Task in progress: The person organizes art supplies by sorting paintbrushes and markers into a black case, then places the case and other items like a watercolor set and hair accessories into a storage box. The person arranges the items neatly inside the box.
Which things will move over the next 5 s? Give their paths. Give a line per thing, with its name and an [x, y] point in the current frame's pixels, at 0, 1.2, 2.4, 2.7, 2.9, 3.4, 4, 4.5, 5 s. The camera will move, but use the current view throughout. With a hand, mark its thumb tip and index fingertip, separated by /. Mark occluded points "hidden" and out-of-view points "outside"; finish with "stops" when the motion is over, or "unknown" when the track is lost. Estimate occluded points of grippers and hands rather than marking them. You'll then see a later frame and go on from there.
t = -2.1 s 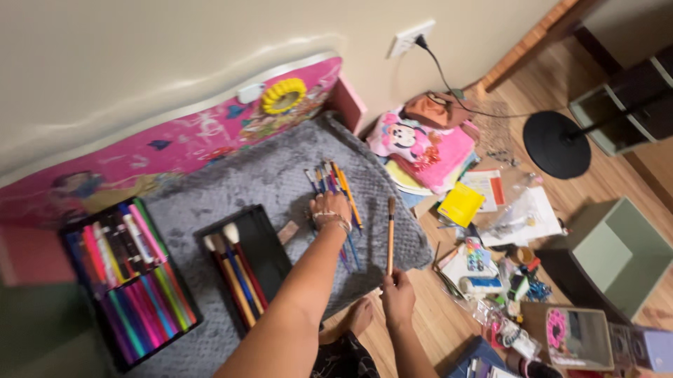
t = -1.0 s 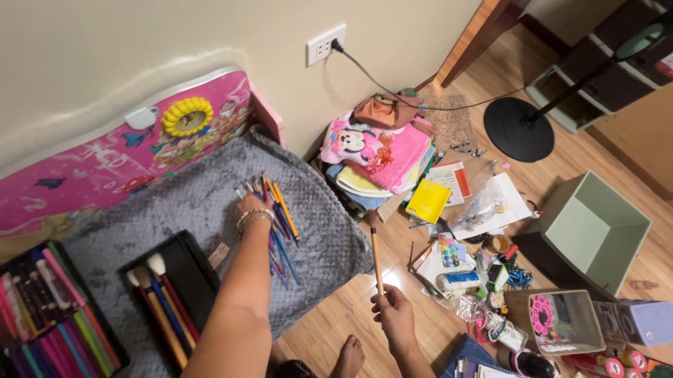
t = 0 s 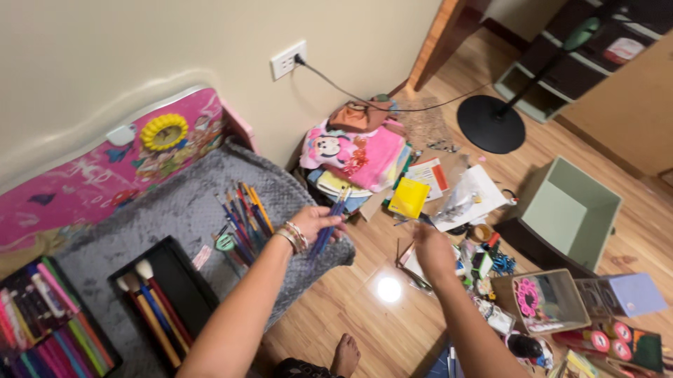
large wooden-handled paintbrush: [429, 226] [190, 295] [169, 292] stops
bunch of blue and purple paintbrushes: [328, 225] [195, 302] [169, 309] [166, 296] stops
bunch of thin blue paintbrushes: [241, 244] [241, 244] [241, 244] [241, 244] [241, 244] [241, 244] [241, 244] [243, 226] [229, 227]
left hand: [337, 218]/[340, 220] [197, 286]/[199, 287] [174, 295]/[172, 285] [163, 299]/[165, 282] [167, 302]/[169, 283] [176, 309]/[170, 281] [255, 255]/[252, 257] [257, 247]/[257, 248] [257, 232]/[245, 230]
right hand: [413, 228]/[416, 226] [202, 316]/[211, 308] [185, 311]/[185, 297] [190, 309]/[197, 282] [185, 310]/[187, 291] [197, 292]/[195, 283] [276, 244]/[283, 241] [244, 242]/[248, 247] [259, 256]/[255, 257]

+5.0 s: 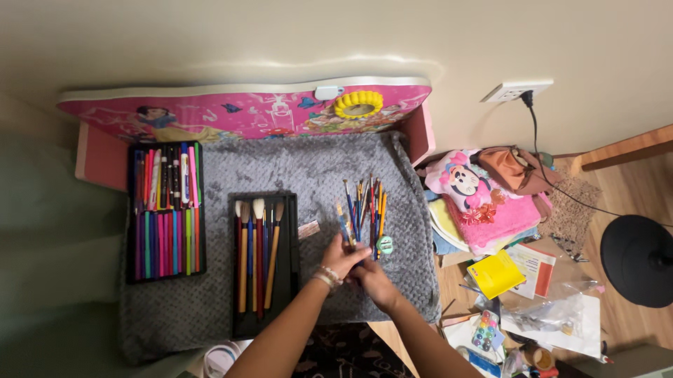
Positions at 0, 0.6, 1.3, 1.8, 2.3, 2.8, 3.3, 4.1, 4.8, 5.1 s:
bunch of thin blue paintbrushes: [349, 231] [357, 230] [290, 234] [278, 234] [278, 243] stops
bunch of mixed thin paintbrushes: [361, 208] [361, 208] [361, 208] [361, 208] [361, 208] [361, 208] [361, 206] [344, 214] [334, 222] [337, 223]
yellow pencils: [382, 215] [382, 215] [382, 215] [382, 215] [382, 215] [382, 215] [382, 215] [403, 213] [384, 218] [367, 215]
left hand: [365, 249]/[353, 237] [369, 238]/[356, 218] [273, 251]/[279, 242] [262, 251]/[268, 238] [277, 263]/[279, 238] [346, 222]/[348, 211] [371, 221]/[350, 209] [349, 218]/[353, 216] [339, 227]/[342, 224] [342, 231]/[343, 229]
right hand: [350, 270]/[345, 267] [349, 244]/[354, 230] [286, 256]/[286, 258] [278, 254]/[289, 254] [305, 253]/[307, 243] [400, 219]/[406, 211] [375, 225]/[388, 217] [396, 212]/[394, 210] [375, 226]/[379, 222] [359, 225]/[358, 220]

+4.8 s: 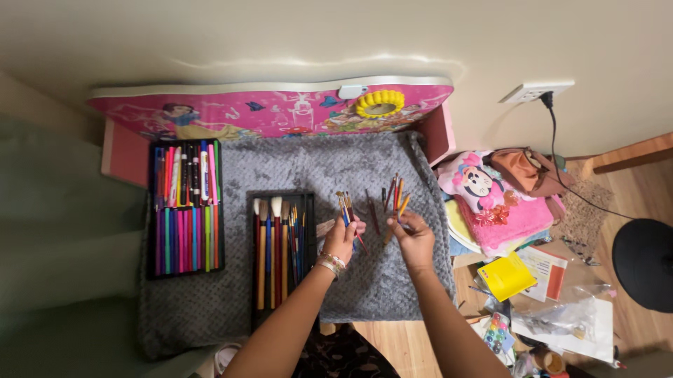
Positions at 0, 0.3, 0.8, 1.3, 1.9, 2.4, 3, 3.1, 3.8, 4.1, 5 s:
bunch of mixed thin paintbrushes: [348, 217] [350, 219] [345, 218] [334, 225] [309, 239] [309, 246] [323, 238] [333, 234] [320, 227] [296, 227] [255, 246]
yellow pencils: [400, 213] [384, 209] [407, 198] [396, 183] [177, 240] [139, 251] [147, 244] stops
few small red and blue paintbrushes: [394, 194] [394, 194] [394, 194] [394, 194] [394, 194] [394, 194] [380, 198] [381, 203] [390, 190] [377, 220] [337, 231]
left hand: [353, 222]/[356, 220] [355, 227]/[356, 225] [353, 221]/[352, 222] [343, 224]/[344, 223] [321, 255]/[332, 251] [322, 256]/[327, 256] [334, 239]/[336, 238] [342, 235]/[344, 235] [331, 229]/[331, 230] [307, 228]/[311, 229] [267, 245]/[271, 245]
right hand: [391, 221]/[394, 216] [376, 219]/[375, 213] [402, 197]/[408, 197] [390, 184]/[387, 187] [171, 241]/[179, 240] [143, 252]/[151, 249] [368, 211]/[376, 207] [378, 221]/[385, 213] [383, 193]/[393, 195] [372, 218]/[378, 223] [344, 237]/[344, 233]

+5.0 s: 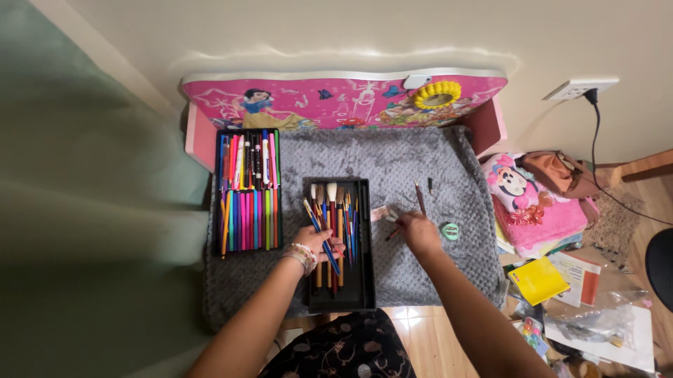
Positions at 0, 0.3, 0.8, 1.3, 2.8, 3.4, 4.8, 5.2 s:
bunch of mixed thin paintbrushes: [320, 231] [321, 230] [344, 214] [349, 216] [350, 227] stops
few small red and blue paintbrushes: [396, 219] [392, 226] [366, 234] [358, 228] stops
round green sharpener: [450, 231] [450, 231] [450, 231] [450, 231] [450, 231] [450, 231] [441, 224] [289, 237]
short brown pencil: [421, 201] [421, 201] [421, 201] [421, 201] [399, 208] hidden hidden hidden
small black cap: [430, 185] [430, 185] [430, 185] [430, 185] [446, 186] [283, 230] [251, 217] [251, 217]
left hand: [329, 231]/[331, 232] [331, 230]/[335, 233] [351, 220]/[344, 221] [348, 229]/[345, 220] [405, 211]/[398, 212] [325, 251]/[321, 256] [316, 219]/[311, 211] [297, 234]/[289, 229]
right hand: [401, 226]/[401, 223] [402, 233]/[402, 230] [364, 230]/[364, 232] [386, 219]/[390, 217] [441, 192]/[443, 190] [285, 235]/[286, 228] [436, 225]/[446, 215] [300, 253]/[297, 221]

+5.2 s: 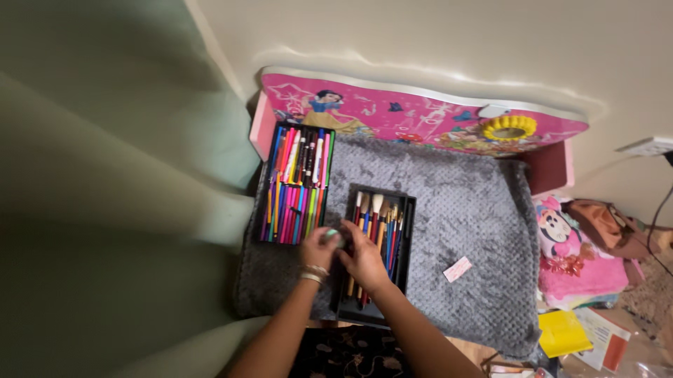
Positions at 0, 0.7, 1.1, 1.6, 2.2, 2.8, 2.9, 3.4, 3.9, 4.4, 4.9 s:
round green sharpener: [331, 235] [290, 227] stops
flat pale pink eraser: [457, 269] [457, 269] [457, 269] [457, 269] [506, 367] outside outside outside outside outside hidden
black paintbrush tray: [376, 255] [377, 254] [365, 229] [359, 198] [352, 199] stops
left hand: [337, 233]/[329, 227] [354, 252]/[346, 248] [341, 226]/[336, 227] [337, 194]/[329, 186] [379, 217]/[370, 203] outside outside outside outside outside outside
right hand: [342, 253]/[346, 221] [403, 272]/[413, 266] [398, 243]/[400, 240] [388, 207]/[392, 202] [449, 281]/[456, 255] outside outside outside outside outside outside

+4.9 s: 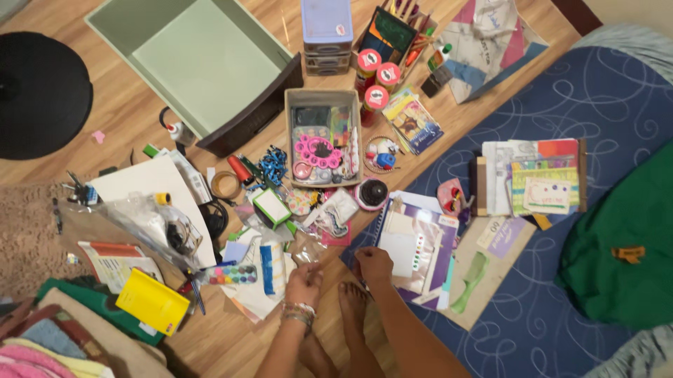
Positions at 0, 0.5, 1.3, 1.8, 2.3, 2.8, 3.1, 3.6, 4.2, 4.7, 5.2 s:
beige storage box: [323, 138] [341, 126] [338, 146] [315, 260] outside outside outside outside outside stops
pink paw-shaped paint palette: [319, 151] [319, 151] [319, 151] [319, 151] [319, 151] [319, 151] [319, 151] [319, 151] outside outside outside
left hand: [319, 272]/[315, 264] [317, 207]/[314, 202] [287, 225]/[279, 223] [259, 297]/[243, 274] outside outside outside outside outside outside outside
right hand: [358, 254]/[360, 254] [345, 175]/[340, 179] [352, 196]/[345, 196] [391, 306]/[381, 300] outside outside outside outside outside outside outside

